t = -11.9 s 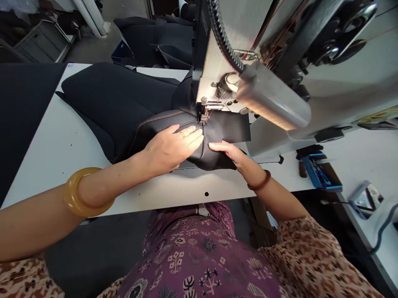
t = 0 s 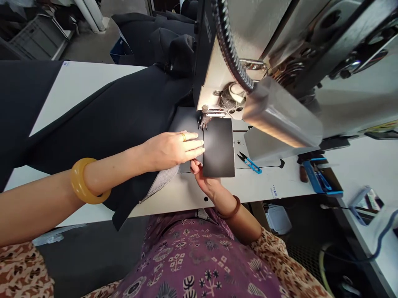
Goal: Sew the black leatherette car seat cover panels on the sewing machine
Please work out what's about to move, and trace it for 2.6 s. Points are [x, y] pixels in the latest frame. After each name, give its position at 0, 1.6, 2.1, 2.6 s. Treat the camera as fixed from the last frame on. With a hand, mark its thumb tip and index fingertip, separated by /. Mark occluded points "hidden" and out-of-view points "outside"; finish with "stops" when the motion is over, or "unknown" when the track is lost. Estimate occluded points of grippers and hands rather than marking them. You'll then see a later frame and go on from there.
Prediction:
black leatherette car seat cover: [134, 118] [113, 110] [121, 120] [130, 132]
left hand: [185, 149]/[200, 153] [187, 117]/[195, 123] unknown
right hand: [202, 155]/[200, 159] [215, 127]/[225, 126] unknown

